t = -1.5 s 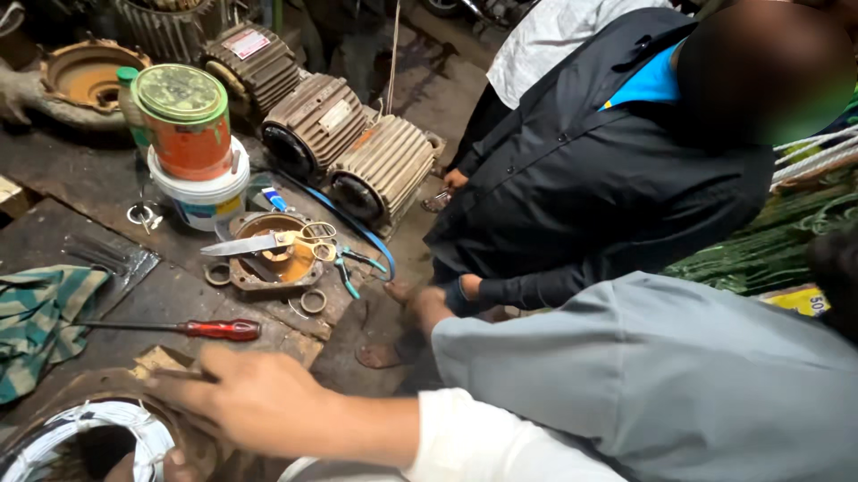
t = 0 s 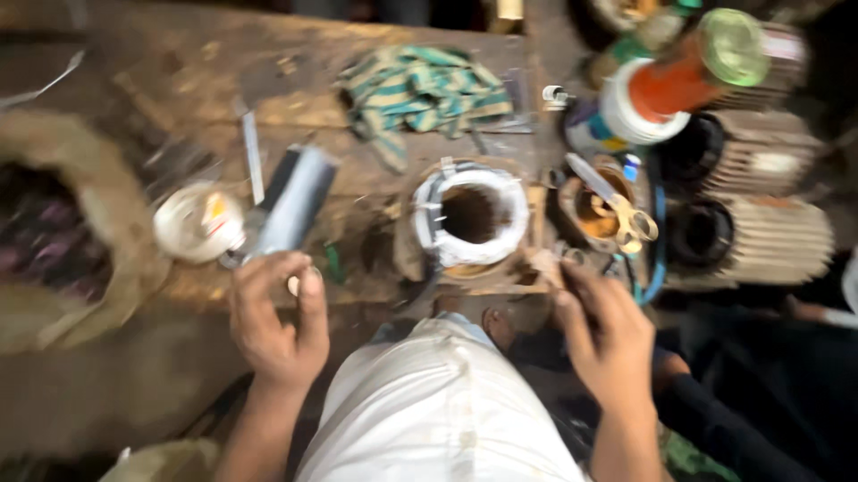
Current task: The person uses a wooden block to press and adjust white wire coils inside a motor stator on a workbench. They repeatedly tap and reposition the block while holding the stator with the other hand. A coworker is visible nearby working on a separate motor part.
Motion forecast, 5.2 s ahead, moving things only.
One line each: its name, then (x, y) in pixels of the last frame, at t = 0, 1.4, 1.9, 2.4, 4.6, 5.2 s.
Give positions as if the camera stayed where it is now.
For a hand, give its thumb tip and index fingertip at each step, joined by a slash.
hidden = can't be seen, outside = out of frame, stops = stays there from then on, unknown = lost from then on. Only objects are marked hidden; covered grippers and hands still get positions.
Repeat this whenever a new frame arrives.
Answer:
small paper cup of tea: (295, 285) (305, 280) (292, 276) (327, 339) hidden (182, 329)
flat metal scraper blade: (552, 273) (570, 270) (568, 262) (553, 263) (564, 273) (546, 258)
left hand: (315, 277)/(298, 263) (318, 292)/(306, 251) (302, 296)/(292, 243) (327, 395)/(333, 296) outside (198, 362)/(154, 309)
right hand: (563, 294)/(570, 268) (577, 287)/(586, 261) (576, 282)/(584, 258) (562, 280)/(570, 254) (573, 293)/(584, 264) (555, 275)/(563, 254)

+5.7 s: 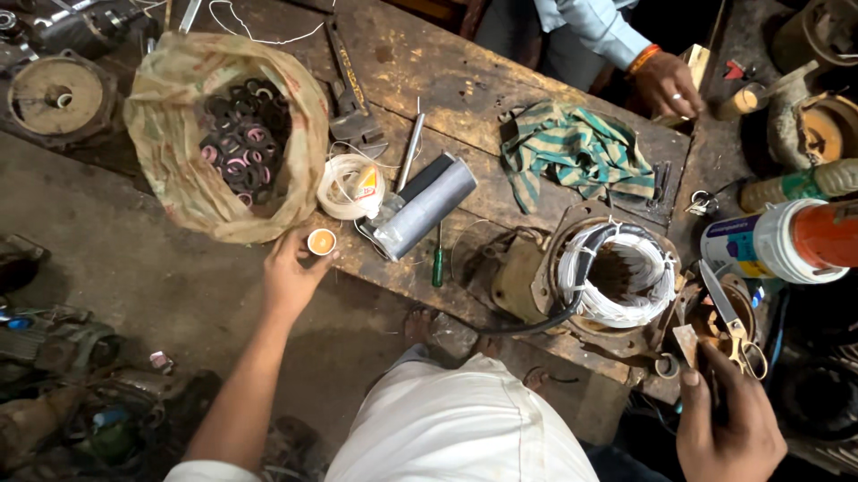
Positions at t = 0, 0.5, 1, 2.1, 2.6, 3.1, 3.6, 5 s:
flat metal scraper blade: (689, 348) (691, 367) (650, 361) (604, 334) (499, 335) (489, 322) (590, 371) (544, 297)
left hand: (345, 242)/(318, 214) (362, 226)/(340, 197) (378, 250)/(350, 245) (537, 316)/(517, 238) (548, 318)/(550, 225) (547, 307)/(556, 228) (555, 324)/(561, 234) (528, 303)/(540, 229)
right hand: (693, 367)/(710, 353) (697, 386)/(710, 366) (653, 385)/(669, 361) (613, 375)/(629, 337) (536, 374)/(509, 332) (533, 375)/(512, 334) (636, 422)/(630, 392) (544, 340)/(548, 297)

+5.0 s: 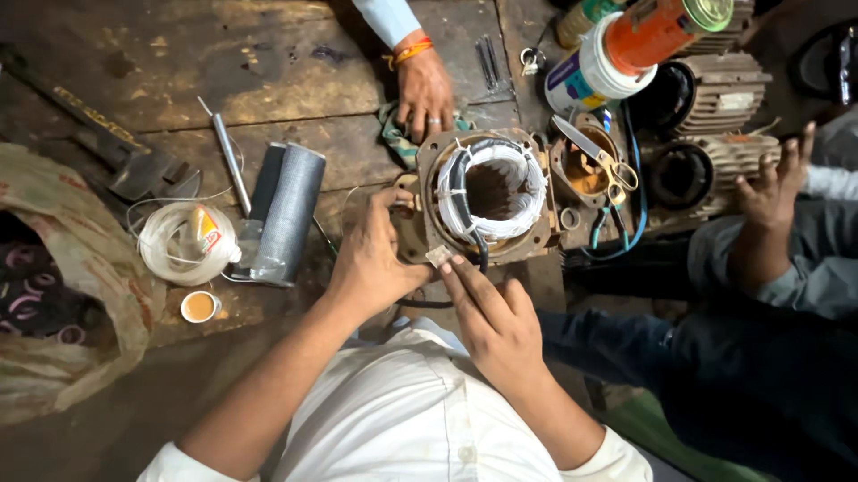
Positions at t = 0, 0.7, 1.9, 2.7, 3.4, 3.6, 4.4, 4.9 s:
flat metal scraper blade: (442, 260) (472, 265) (429, 238) (427, 233) (421, 227) (430, 244) (419, 219) (434, 242)
left hand: (433, 265)/(403, 192) (445, 269)/(404, 186) (432, 261)/(405, 188) (430, 256)/(404, 185) (432, 260)/(401, 186) (427, 261)/(400, 188) (414, 258)/(399, 190) (430, 260)/(396, 195)
right hand: (464, 296)/(446, 261) (474, 297)/(471, 264) (435, 289)/(438, 245) (430, 283)/(432, 237) (424, 273)/(431, 227) (425, 275)/(432, 230) (419, 262)/(427, 214) (440, 293)/(444, 251)

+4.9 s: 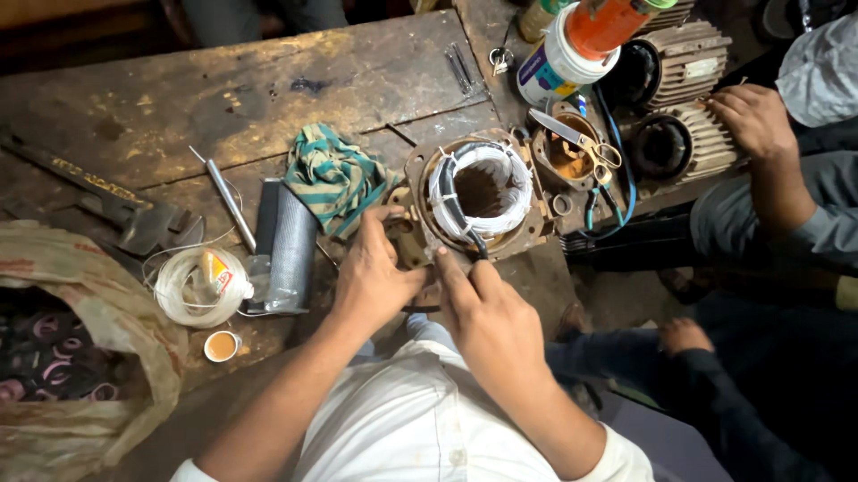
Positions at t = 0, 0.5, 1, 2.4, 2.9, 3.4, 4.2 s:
flat metal scraper blade: (436, 249) (471, 277) (540, 265) (478, 267) (473, 262) (471, 266) (520, 276)
black stator lead cable: (480, 248) (480, 248) (486, 277) (465, 283) (464, 278) (459, 282) (478, 259)
left hand: (434, 267)/(393, 211) (454, 277)/(393, 210) (487, 298)/(380, 240) (440, 301)/(443, 252) (438, 300)/(436, 245) (450, 308)/(427, 243) (469, 266)/(460, 254)
right hand: (449, 296)/(446, 256) (488, 305)/(477, 269) (555, 288)/(552, 264) (506, 292)/(487, 263) (485, 293)/(473, 262) (483, 296)/(471, 263) (529, 297)/(540, 267)

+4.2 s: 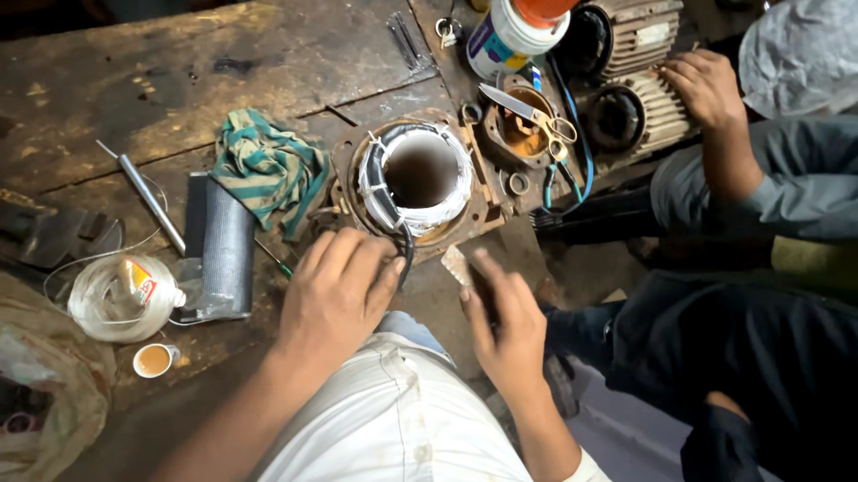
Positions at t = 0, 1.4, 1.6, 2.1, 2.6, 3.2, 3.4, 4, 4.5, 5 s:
flat metal scraper blade: (460, 269) (458, 243) (461, 245) (494, 236) (493, 199) (489, 206) (491, 185) (479, 128) (451, 109) (423, 81)
left hand: (398, 265)/(387, 252) (410, 255)/(400, 193) (409, 257)/(400, 195) (436, 263)/(419, 198) (459, 236)/(443, 190) (462, 236)/(444, 193) (461, 239)/(445, 194) (459, 237)/(444, 193) (464, 235)/(447, 187) (365, 174)/(339, 159)
right hand: (470, 291)/(479, 258) (482, 261)/(469, 233) (476, 263)/(468, 237) (506, 252)/(513, 230) (491, 222)/(497, 200) (490, 227)/(495, 196) (492, 231)/(498, 198) (483, 166)/(483, 138) (481, 138)/(461, 106) (448, 109)/(432, 90)

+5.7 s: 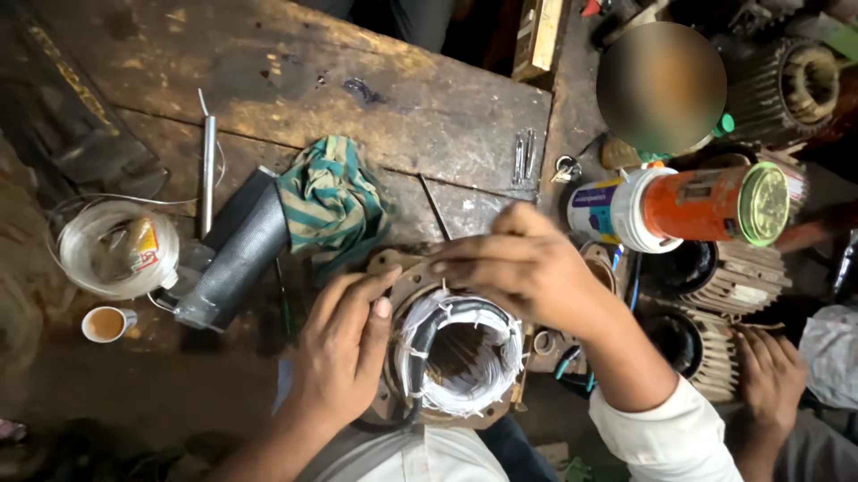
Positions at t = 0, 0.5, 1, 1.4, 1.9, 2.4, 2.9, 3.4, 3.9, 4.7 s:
flat metal scraper blade: (434, 260) (443, 252) (390, 268) (405, 265) (373, 282) (544, 269) (568, 337) (560, 365) (533, 390) (523, 423)
left hand: (382, 300)/(391, 271) (381, 302)/(375, 270) (375, 305)/(364, 267) (371, 306)/(363, 270) (353, 311)/(346, 273) (391, 311)/(388, 276) (423, 263)/(413, 258) (460, 289)/(426, 268) (453, 300)/(452, 282) (463, 293)/(460, 271)
right hand: (470, 293)/(452, 272) (465, 289)/(442, 268) (450, 296)/(414, 278) (445, 297)/(411, 278) (428, 299)/(400, 287) (553, 287)/(561, 273) (577, 355)/(574, 328) (562, 389)/(558, 360) (535, 418)/(541, 389) (521, 448)/(527, 419)

